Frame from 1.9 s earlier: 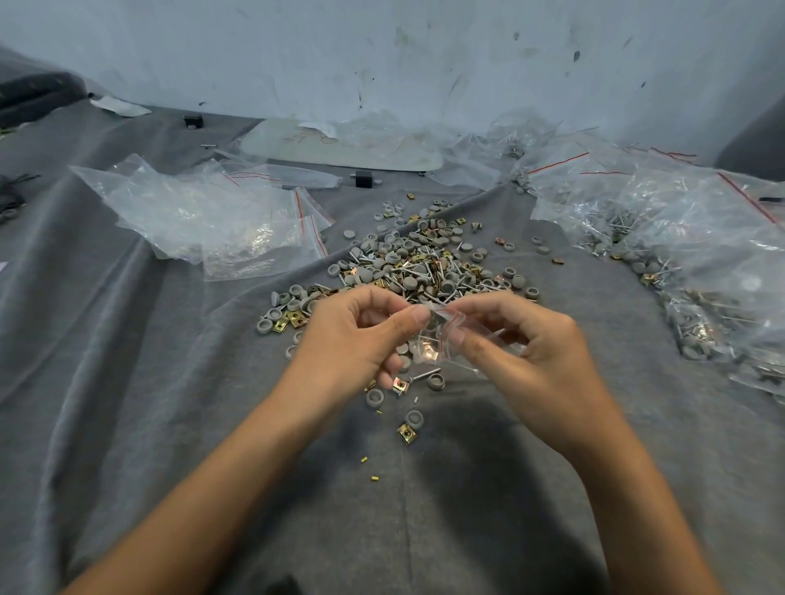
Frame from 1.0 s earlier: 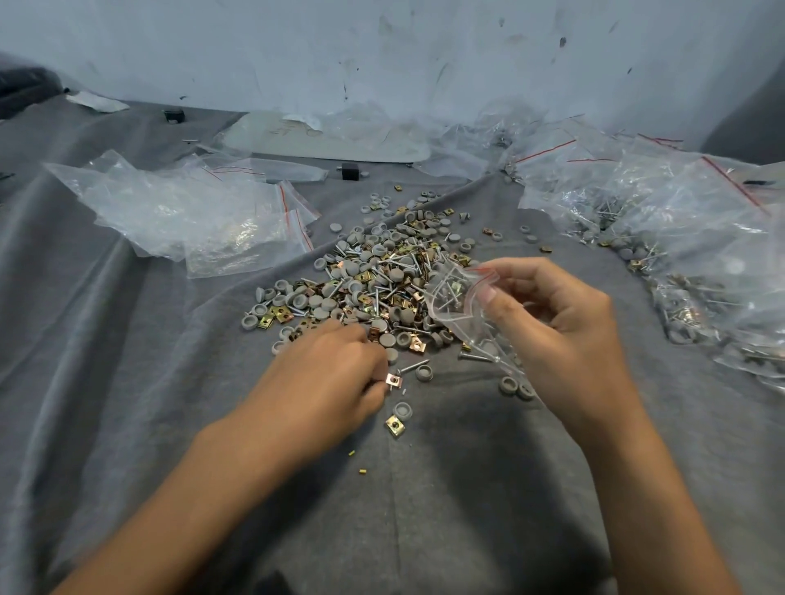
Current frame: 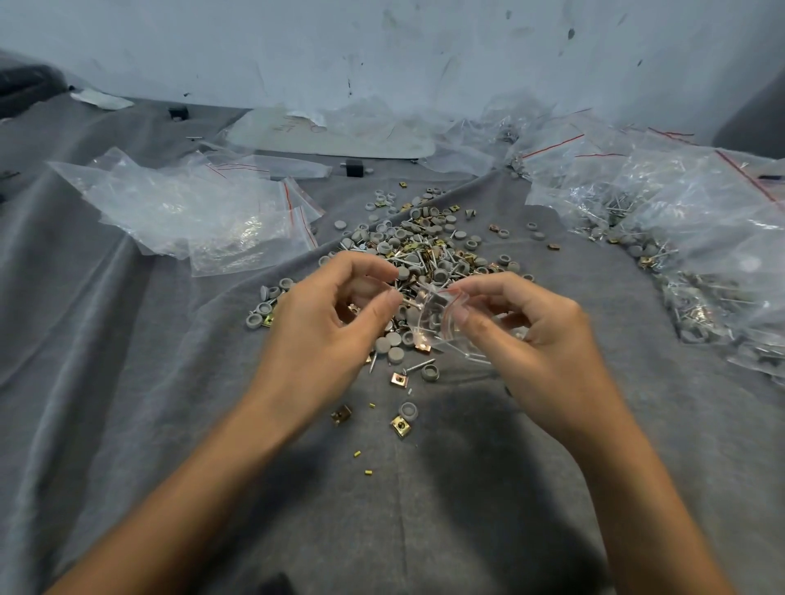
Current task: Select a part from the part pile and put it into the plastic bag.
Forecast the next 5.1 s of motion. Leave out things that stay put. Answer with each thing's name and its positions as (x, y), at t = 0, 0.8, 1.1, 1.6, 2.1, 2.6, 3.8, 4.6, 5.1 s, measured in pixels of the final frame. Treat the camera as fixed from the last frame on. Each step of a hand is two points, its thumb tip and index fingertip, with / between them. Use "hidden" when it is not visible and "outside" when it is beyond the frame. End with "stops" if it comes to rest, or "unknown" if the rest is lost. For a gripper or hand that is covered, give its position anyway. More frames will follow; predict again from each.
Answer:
clear zip bag with parts: (454, 329) (463, 322) (461, 323) (460, 324) (455, 327) (449, 330) (514, 311) (550, 305) (522, 312)
silver screws: hidden (315, 395) (325, 382) (342, 388) (346, 382) hidden hidden hidden hidden
left hand: (399, 297)/(398, 278) (319, 395)/(324, 376) (339, 386)/(325, 357) (336, 382)/(319, 384) (331, 381)/(320, 375) (401, 334)/(388, 338) (383, 295)/(395, 273) (377, 343)/(370, 333) (426, 361)/(408, 326)
right hand: (456, 312)/(447, 295) (471, 300)/(463, 282) (469, 301)/(461, 285) (468, 302)/(459, 286) (463, 307)/(455, 290) (456, 313)/(448, 297) (537, 263)/(527, 254) (599, 243)/(578, 246) (560, 253)/(537, 258)

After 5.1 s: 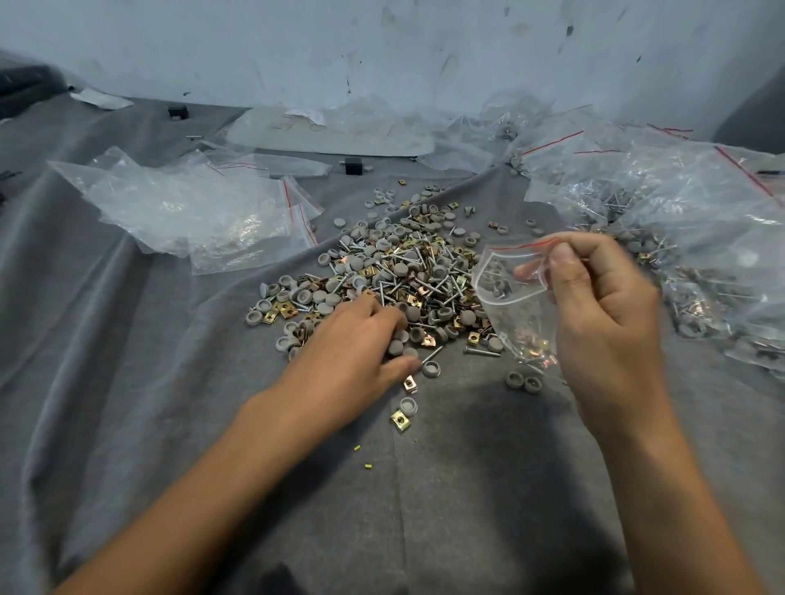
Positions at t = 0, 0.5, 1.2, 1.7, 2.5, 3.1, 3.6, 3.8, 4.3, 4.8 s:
clear zip bag with parts: (520, 307) (501, 317) (466, 337) (463, 335) (464, 332) (487, 323) (515, 317) (508, 321) (460, 334) (462, 339)
grey plastic cap: (396, 348) (389, 361) (426, 326) (431, 326) hidden hidden hidden hidden hidden hidden
grey plastic cap: hidden hidden hidden hidden hidden (373, 359) (373, 357) (372, 359) (403, 304) (443, 313)
left hand: (425, 356)/(408, 322) (397, 357)/(398, 350) (430, 337)/(450, 301) (440, 340)/(444, 285) (445, 289)/(430, 272) (383, 282)/(386, 264) (377, 355)/(388, 342) (376, 358)/(370, 351) (402, 304)/(396, 312) (441, 307)/(422, 311)
right hand: (557, 247)/(534, 252) (528, 258)/(506, 263) (470, 291)/(452, 297) (470, 291)/(451, 296) (467, 291)/(450, 295) (508, 272)/(485, 275) (541, 259)/(517, 259) (529, 263)/(506, 266) (474, 293)/(452, 295) (468, 297)/(447, 298)

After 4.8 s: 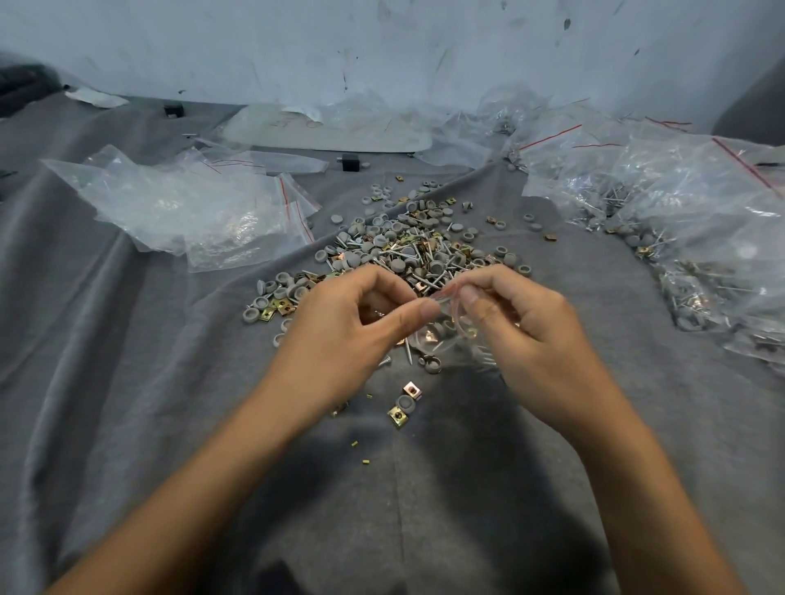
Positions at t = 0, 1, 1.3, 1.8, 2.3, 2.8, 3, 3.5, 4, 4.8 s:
clear zip bag with parts: (459, 334) (483, 322) (513, 316) (531, 305) (522, 302) (517, 307) (516, 306) (488, 314) (483, 318) (499, 314)
left hand: (437, 301)/(419, 306) (384, 305)/(379, 316) (377, 298)/(371, 313) (382, 341)/(369, 350) (415, 302)/(408, 265) (422, 305)/(418, 287) (411, 309)/(409, 304) (385, 286)/(402, 267) (432, 280)/(426, 268) (451, 340)/(452, 325)
right hand: (464, 291)/(444, 293) (502, 272)/(479, 272) (537, 253)/(513, 254) (570, 241)/(553, 238) (557, 245)/(535, 241) (548, 245)/(524, 248) (548, 246)/(524, 249) (510, 261)/(488, 260) (504, 266)/(480, 266) (523, 256)/(499, 261)

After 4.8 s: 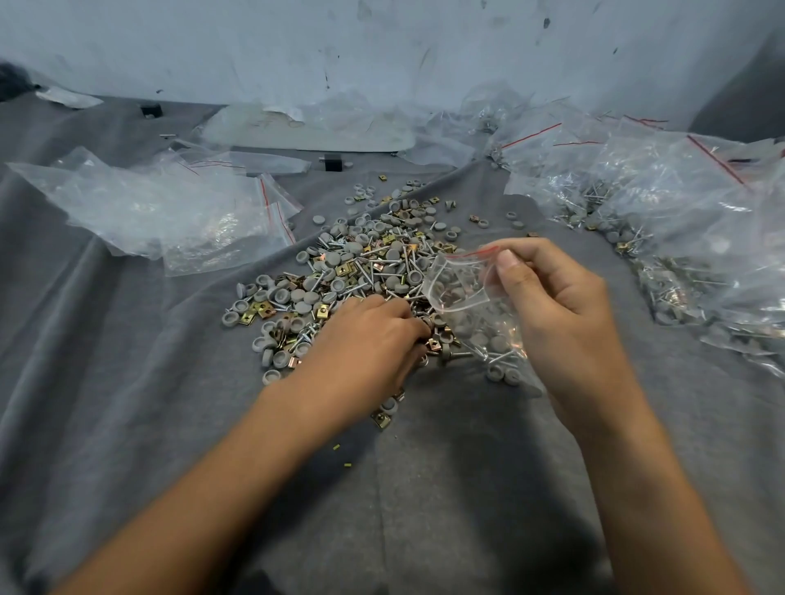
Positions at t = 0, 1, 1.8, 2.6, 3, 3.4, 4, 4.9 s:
square brass clip nut: hidden (410, 352) (404, 308) (426, 285) (421, 281) (443, 302) hidden hidden
left hand: (433, 340)/(435, 324) (424, 363)/(424, 329) (412, 319)/(408, 311) (428, 299)/(419, 289) (420, 287)/(414, 283) (441, 308)/(439, 301) (399, 346)/(408, 336) (416, 353)/(405, 347)
right hand: (501, 254)/(477, 260) (508, 252)/(480, 257) (504, 257)/(477, 260) (482, 265)/(458, 267) (484, 266)/(459, 267) (482, 268)/(458, 268) (494, 261)/(469, 261) (492, 262)/(468, 264)

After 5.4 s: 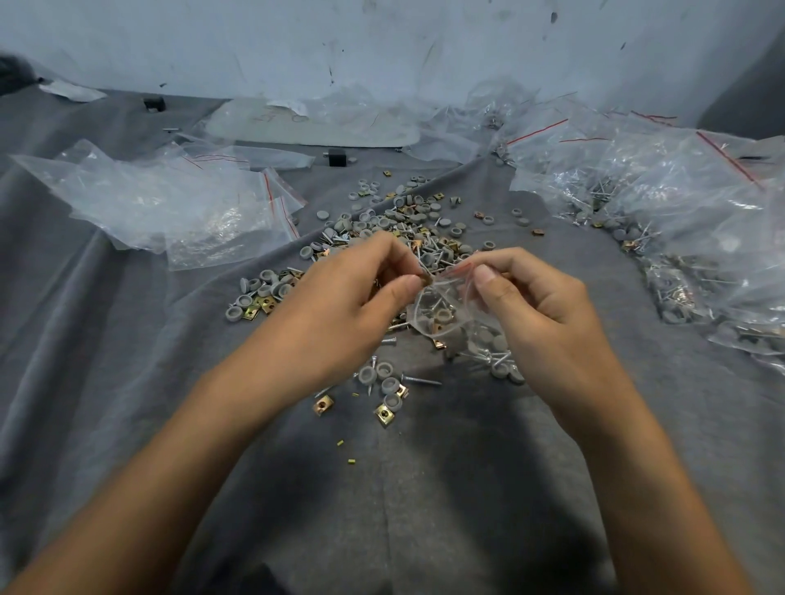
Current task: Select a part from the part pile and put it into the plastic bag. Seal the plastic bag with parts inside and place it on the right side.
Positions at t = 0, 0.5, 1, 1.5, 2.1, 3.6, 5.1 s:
clear zip bag with parts: (466, 321) (466, 325) (470, 319) (467, 320) (482, 313) (437, 325) (556, 214)
left hand: (421, 280)/(420, 284) (432, 298)/(435, 303) (398, 377)/(388, 376) (387, 394)/(378, 381) (442, 305)/(457, 275) (469, 249)/(475, 251) (355, 206)/(355, 201)
right hand: (477, 270)/(454, 272) (475, 272)/(452, 274) (492, 264)/(468, 264) (485, 269)/(460, 271) (516, 251)/(488, 253) (475, 268)/(487, 276) (649, 182)/(645, 188)

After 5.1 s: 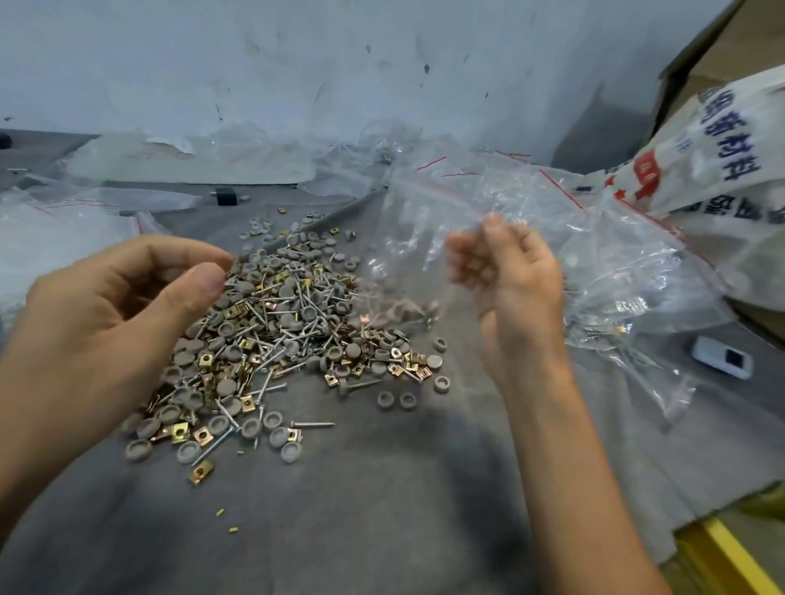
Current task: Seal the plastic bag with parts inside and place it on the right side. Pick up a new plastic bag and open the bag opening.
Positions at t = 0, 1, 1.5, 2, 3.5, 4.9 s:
clear zip bag with parts: (417, 252) (538, 278) stops
empty clear zip bag: (86, 252) (96, 267) (191, 282) (228, 299) (235, 358) (193, 372)
left hand: (199, 265)/(213, 254) (129, 292)/(119, 287) (217, 327)/(214, 321) (220, 333)/(214, 326) (223, 347)/(217, 347) (187, 363)/(154, 360)
right hand: (485, 221)/(481, 227) (335, 321)/(329, 278) (281, 294)/(281, 304) (310, 317)/(296, 330) (269, 361)/(257, 330) (206, 388)/(227, 383)

